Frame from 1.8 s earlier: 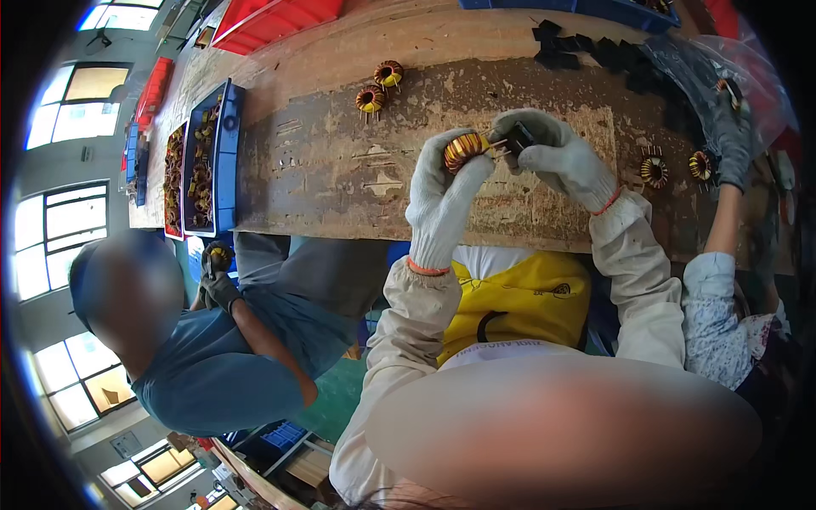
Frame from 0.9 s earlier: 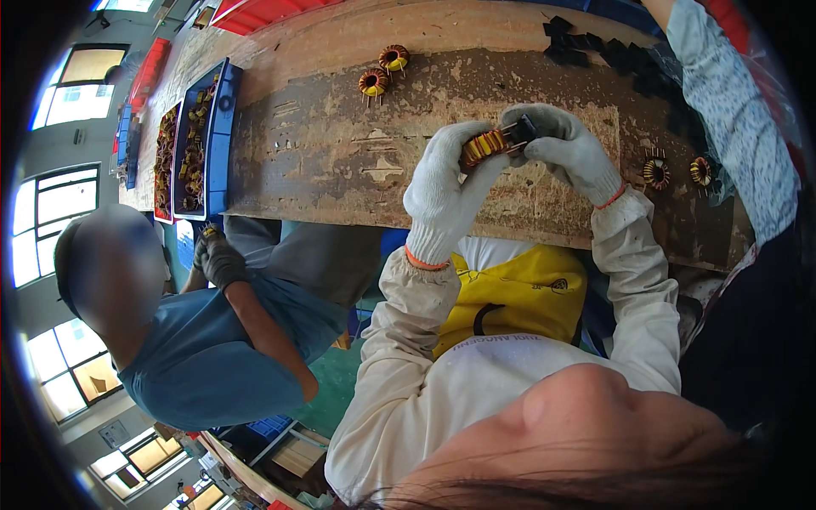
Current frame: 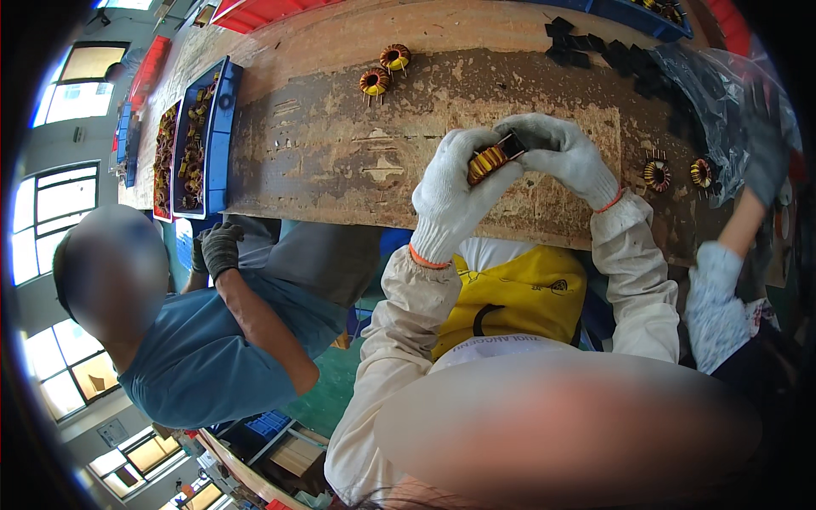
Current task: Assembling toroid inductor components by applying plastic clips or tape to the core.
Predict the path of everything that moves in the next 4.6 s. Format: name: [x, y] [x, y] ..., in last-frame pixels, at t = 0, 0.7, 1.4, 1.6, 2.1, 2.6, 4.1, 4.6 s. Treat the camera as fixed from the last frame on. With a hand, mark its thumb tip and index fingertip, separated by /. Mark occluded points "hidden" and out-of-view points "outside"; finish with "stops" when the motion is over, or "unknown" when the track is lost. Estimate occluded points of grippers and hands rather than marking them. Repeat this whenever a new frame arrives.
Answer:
copper-wound yellow toroid inductor: [487, 161] [486, 162] [483, 158] [478, 156] [488, 155] [484, 151] [493, 145] [494, 147]
black square plastic base: [513, 145] [509, 149] [506, 148] [504, 145] [503, 148] [488, 139] [478, 159] [479, 161]
left hand: [510, 170]/[494, 141] [510, 167]/[491, 142] [498, 164]/[489, 144] [493, 155]/[486, 142] [481, 148]/[486, 143] [461, 138]/[493, 132] [468, 165]/[473, 144] [471, 167]/[476, 142]
right hand: [519, 161]/[500, 125] [521, 166]/[498, 130] [508, 169]/[496, 134] [507, 168]/[495, 134] [506, 170]/[497, 139] [498, 154]/[497, 126] [495, 155]/[482, 139] [500, 162]/[484, 142]

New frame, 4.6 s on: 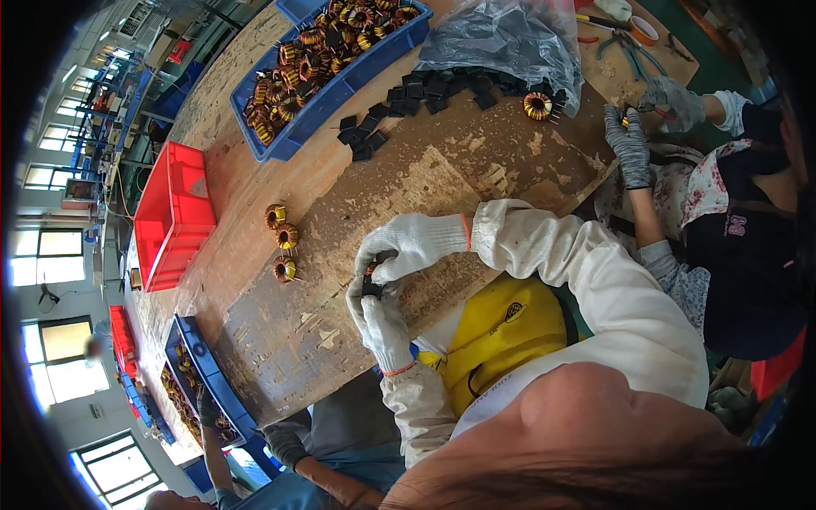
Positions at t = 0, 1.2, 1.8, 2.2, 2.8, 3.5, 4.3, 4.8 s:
copper-wound yellow toroid inductor: [374, 269] [396, 184] hidden hidden hidden hidden [481, 141] [481, 141]
black square plastic base: [372, 288] [388, 187] hidden hidden hidden hidden hidden hidden
black square plastic base: hidden hidden hidden hidden hidden [353, 133] [390, 267] [406, 264]
left hand: [369, 298]/[363, 274] [370, 283]/[373, 270] [370, 281]/[373, 269] [375, 275]/[381, 263] [375, 277]/[382, 263] [373, 278]/[381, 265] [388, 269]/[397, 266] [334, 282]/[324, 277]
right hand: [383, 278]/[365, 271] [401, 191]/[394, 172] [449, 124]/[437, 109] [397, 130]/[378, 120] [394, 130]/[384, 118] [365, 133]/[361, 121] [400, 269]/[377, 258] [416, 273]/[390, 256]

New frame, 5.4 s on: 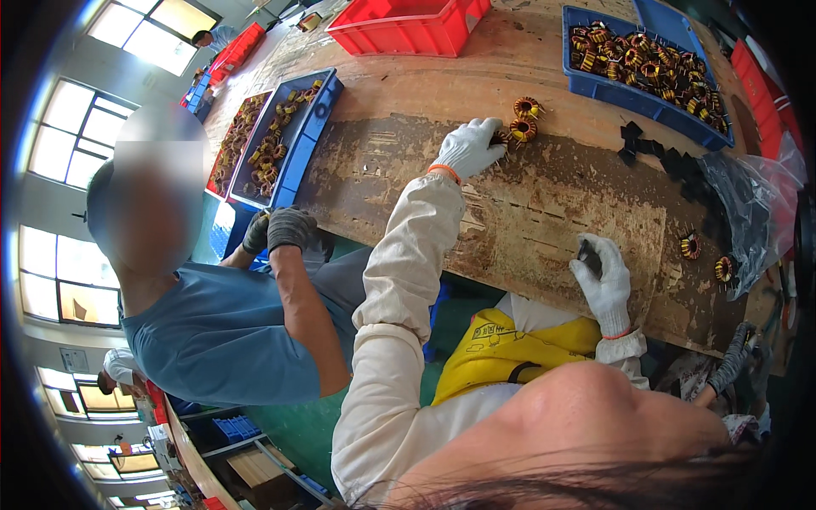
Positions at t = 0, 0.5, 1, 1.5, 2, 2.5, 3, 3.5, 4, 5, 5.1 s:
copper-wound yellow toroid inductor: [497, 135] [484, 154] [497, 216] [494, 221] [477, 222] [470, 222] [480, 227] [487, 230] [484, 244] stops
black square plastic base: [588, 254] [586, 253] [586, 239] [540, 209] [523, 210] [512, 216] [516, 219] [519, 224] [513, 234] [520, 242] [517, 243]
left hand: [504, 147]/[496, 125] [497, 168]/[482, 143] [502, 220]/[499, 211] [501, 231]/[494, 207] [488, 232]/[479, 208] [484, 234]/[473, 210] [492, 235]/[476, 211] [500, 242]/[487, 216] [508, 253]/[501, 227] [510, 249]/[499, 240] [509, 253]/[497, 247]
right hand: [576, 262]/[585, 237] [576, 262]/[583, 237] [578, 248]/[583, 225] [547, 216]/[530, 196] [525, 220]/[513, 199] [514, 225]/[503, 204] [519, 233]/[509, 205] [518, 238]/[511, 207] [516, 251]/[507, 216] [520, 257]/[511, 228] [516, 258]/[509, 230]

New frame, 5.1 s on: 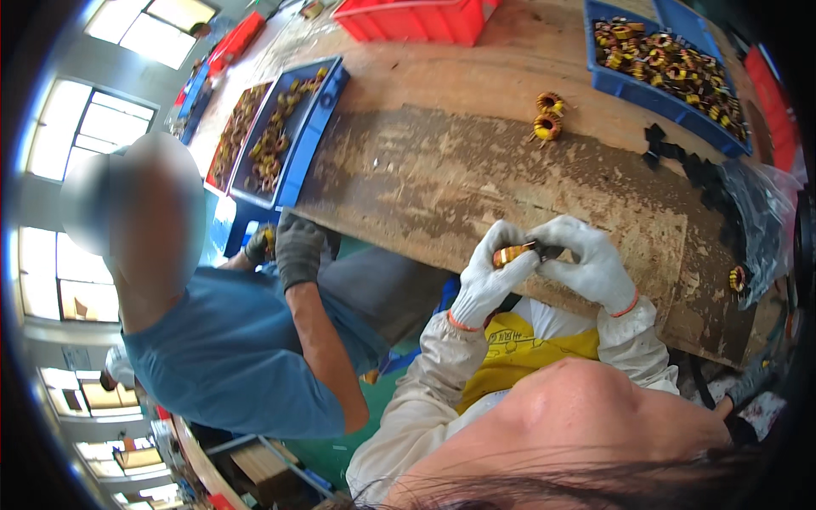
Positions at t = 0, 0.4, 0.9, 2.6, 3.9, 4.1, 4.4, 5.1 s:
copper-wound yellow toroid inductor: [513, 255] [507, 249] [515, 253] [577, 283] [603, 276] [603, 279] [603, 280] [594, 277]
black square plastic base: [546, 250] [544, 244] [552, 252] [570, 262] [599, 288] [599, 292] [599, 294] [590, 290]
left hand: [536, 259]/[523, 252] [521, 239]/[520, 233] [531, 242]/[533, 244] [550, 246]/[566, 263] [594, 292]/[594, 243] [593, 292]/[595, 244] [593, 298]/[592, 243] [590, 292]/[584, 242]
right hand: [543, 265]/[538, 236] [546, 259]/[544, 228] [552, 273]/[551, 248] [587, 298]/[598, 261] [612, 294]/[615, 261] [610, 300]/[617, 263] [610, 303]/[616, 267] [599, 294]/[606, 260]

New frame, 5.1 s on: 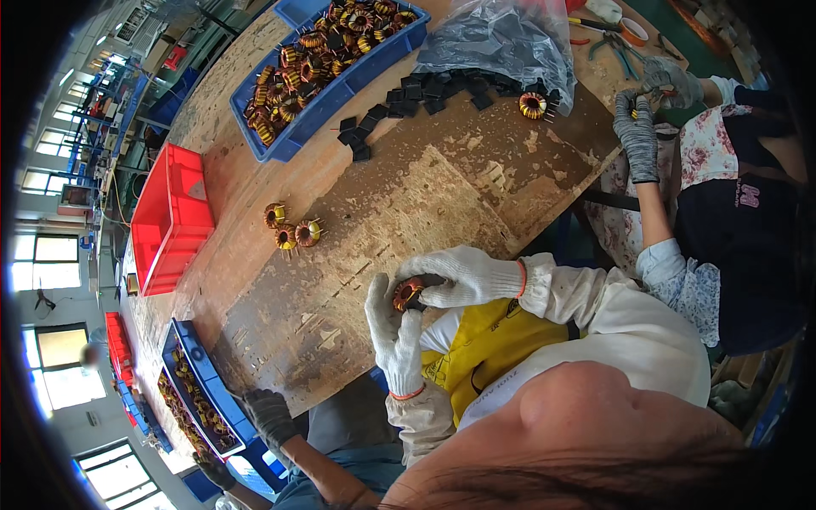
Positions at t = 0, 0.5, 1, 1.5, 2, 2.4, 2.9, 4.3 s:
copper-wound yellow toroid inductor: [408, 295] [408, 298] [413, 305] [426, 305] [425, 291] [467, 153] [487, 133] [472, 141]
black square plastic base: [417, 305] [417, 307] [428, 313] [436, 316] [438, 304] [460, 165] [483, 147] [471, 152]
left hand: [413, 312]/[380, 280] [411, 313]/[379, 282] [419, 322]/[383, 285] [431, 325]/[403, 290] [435, 322]/[395, 287] [418, 326]/[389, 292] [419, 326]/[398, 296] [360, 271]/[338, 255]
right hand: [424, 301]/[402, 273] [424, 302]/[403, 280] [417, 288]/[406, 284] [428, 295]/[414, 286] [426, 283]/[414, 280] [482, 148]/[466, 143] [495, 126]/[489, 118] [372, 156]/[372, 143]

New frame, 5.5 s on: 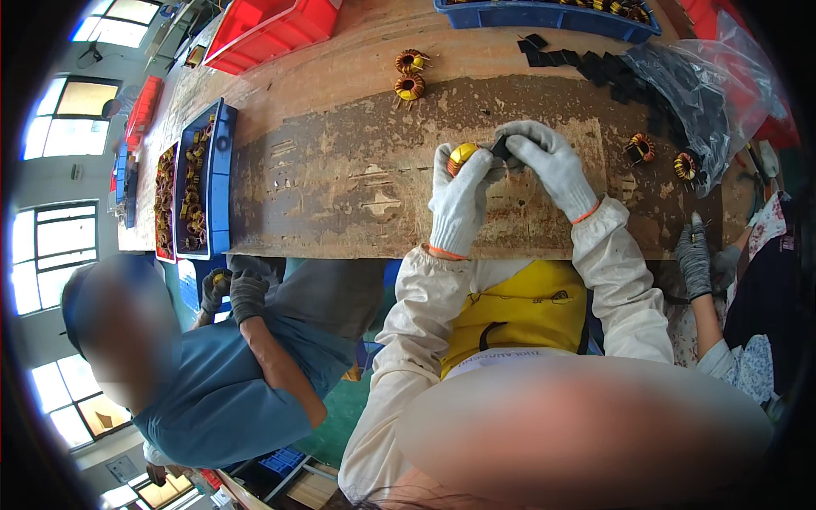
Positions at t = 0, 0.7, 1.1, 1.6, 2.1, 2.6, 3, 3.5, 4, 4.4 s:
copper-wound yellow toroid inductor: [463, 159] [474, 162] [462, 164] [464, 171] [463, 173] [468, 175] [472, 179] stops
black square plastic base: [502, 148] [500, 154] [512, 140] [505, 151] [502, 153] [499, 155] [495, 159] [490, 165] stops
left hand: [479, 153]/[466, 147] [486, 168]/[477, 157] [470, 168]/[465, 154] [472, 173]/[474, 165] [476, 175]/[473, 165] [484, 179]/[465, 161] [489, 182]/[470, 162] stops
right hand: [513, 139]/[500, 130] [497, 166]/[491, 145] [524, 137]/[500, 132] [517, 150]/[492, 141] [513, 158]/[490, 145] [509, 167]/[490, 146] [507, 168]/[488, 147] [503, 176]/[485, 154] stops

